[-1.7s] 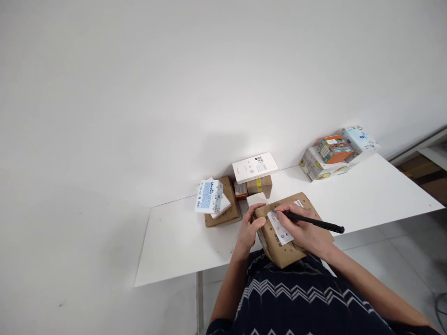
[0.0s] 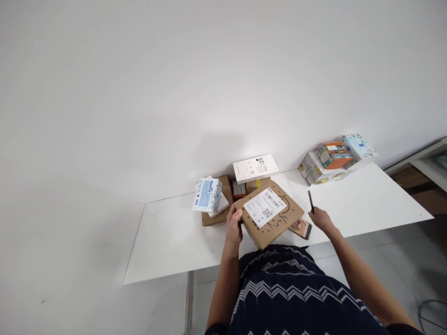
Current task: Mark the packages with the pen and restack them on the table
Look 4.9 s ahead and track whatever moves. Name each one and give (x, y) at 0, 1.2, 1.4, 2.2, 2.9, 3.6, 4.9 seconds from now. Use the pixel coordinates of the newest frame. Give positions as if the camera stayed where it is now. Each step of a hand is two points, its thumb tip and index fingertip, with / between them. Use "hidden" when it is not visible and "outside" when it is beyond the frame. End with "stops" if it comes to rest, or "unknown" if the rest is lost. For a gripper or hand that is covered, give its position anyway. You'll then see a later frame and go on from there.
brown cardboard box with white shipping label: (269, 213) (272, 211) (274, 212) (298, 212) (306, 210) (294, 172) (294, 175)
smartphone: (299, 227) (340, 213) (319, 229) (293, 239) (369, 235) (319, 216) (310, 231)
small orange box: (335, 154) (335, 154) (335, 154) (335, 154) (335, 154) (335, 154) (326, 162)
left hand: (241, 209)/(244, 201) (247, 208)/(249, 199) (253, 207)/(255, 199) (262, 212)/(263, 201) (282, 199)/(283, 197) (284, 183)/(279, 184) (288, 201)/(287, 200)
right hand: (311, 211)/(310, 213) (354, 206)/(321, 198) (326, 212)/(291, 215) (293, 216)/(268, 226) (372, 230)/(357, 223) (312, 229)/(309, 225) (336, 163)/(335, 162)

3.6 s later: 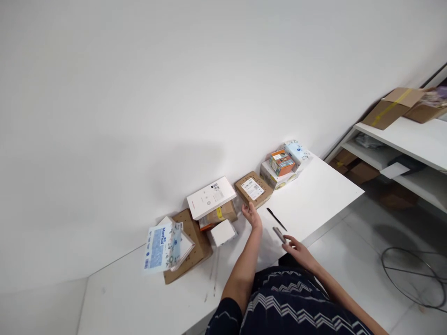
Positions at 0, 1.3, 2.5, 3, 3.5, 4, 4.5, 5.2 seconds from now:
smartphone: (281, 236) (273, 263) (273, 263) (273, 263) (273, 263) (273, 263) (269, 251) (270, 251)
small orange box: (281, 163) (276, 175) (262, 235) (259, 238) (260, 240) (246, 232) (243, 230) (240, 231)
left hand: (249, 203)/(245, 203) (252, 225)/(252, 224) (247, 232)/(265, 236) (242, 235)/(260, 233) (244, 234)/(257, 235) (231, 233)/(245, 230) (227, 235)/(239, 234) (224, 238)/(236, 236)
right hand: (283, 243)/(281, 238) (282, 176)/(283, 174) (275, 224)/(268, 219) (262, 223)/(255, 226) (261, 221)/(251, 227) (265, 232)/(266, 228) (270, 248)/(267, 235) (281, 225)/(281, 225)

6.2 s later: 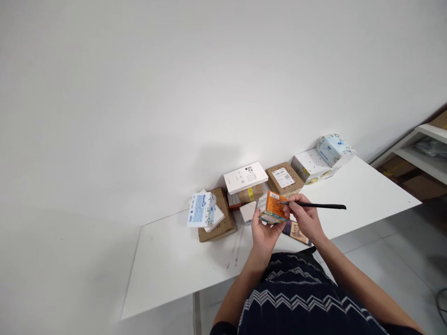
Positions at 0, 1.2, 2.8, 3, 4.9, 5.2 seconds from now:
black pen: (314, 206) (307, 228) (312, 209) stops
smartphone: (297, 232) hidden (291, 229) (290, 229) (286, 240) (287, 237)
left hand: (259, 208)/(267, 207) (264, 214)/(251, 206) (267, 211)/(256, 205) (264, 210)/(254, 205) (273, 220)/(287, 218) (271, 231)/(271, 219)
right hand: (289, 201)/(288, 202) (280, 220)/(280, 223) (293, 237)/(291, 224) (292, 236)/(290, 224) (288, 225)/(268, 229) (288, 224)/(268, 226)

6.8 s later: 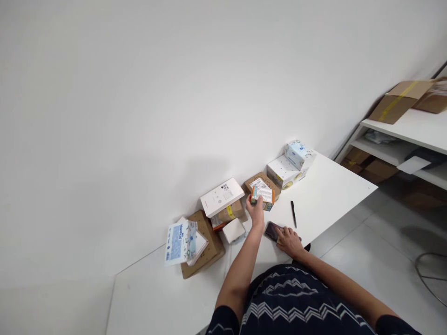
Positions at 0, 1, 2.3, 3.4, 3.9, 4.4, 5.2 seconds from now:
smartphone: (278, 234) (285, 241) stops
small orange box: (263, 195) (255, 181) stops
light blue and white carton: (299, 154) (297, 154) (253, 237) (258, 237) (254, 228) (258, 227) (252, 230)
left hand: (260, 195)/(251, 194) (266, 221)/(267, 221) (257, 240)/(227, 219) (239, 223)/(240, 222) (235, 225)/(241, 223) (231, 227)/(243, 224) unknown
right hand: (280, 244)/(275, 230) (297, 162)/(307, 153) unknown

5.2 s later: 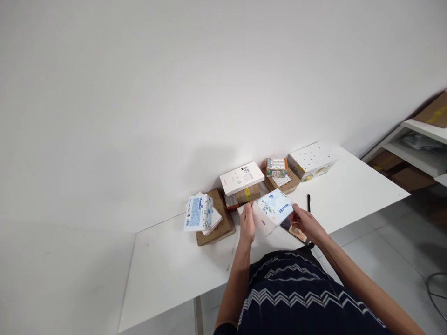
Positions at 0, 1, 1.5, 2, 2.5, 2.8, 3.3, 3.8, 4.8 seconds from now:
black pen: (309, 204) (309, 204) (306, 205) (320, 195) (296, 212) (293, 211) (291, 210) (309, 203) (306, 205)

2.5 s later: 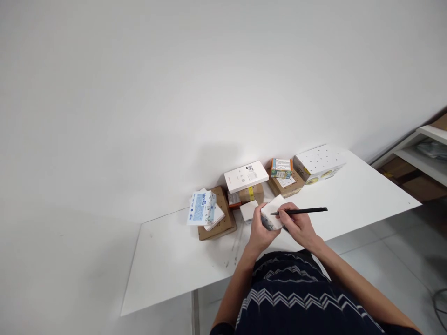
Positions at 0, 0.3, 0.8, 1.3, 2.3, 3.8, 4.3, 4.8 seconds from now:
black pen: (300, 211) (297, 211) (296, 210) (313, 206) (308, 208) stops
left hand: (281, 227)/(267, 204) (281, 227)/(268, 204) (280, 227)/(267, 205) (275, 222)/(260, 203) (273, 220)/(258, 202) unknown
right hand: (281, 211)/(279, 216) (280, 212)/(279, 217) (279, 211)/(278, 216) (303, 205)/(304, 212) (291, 233)/(294, 221) (288, 219)/(268, 219) (289, 218)/(269, 217) (298, 215)/(278, 212)

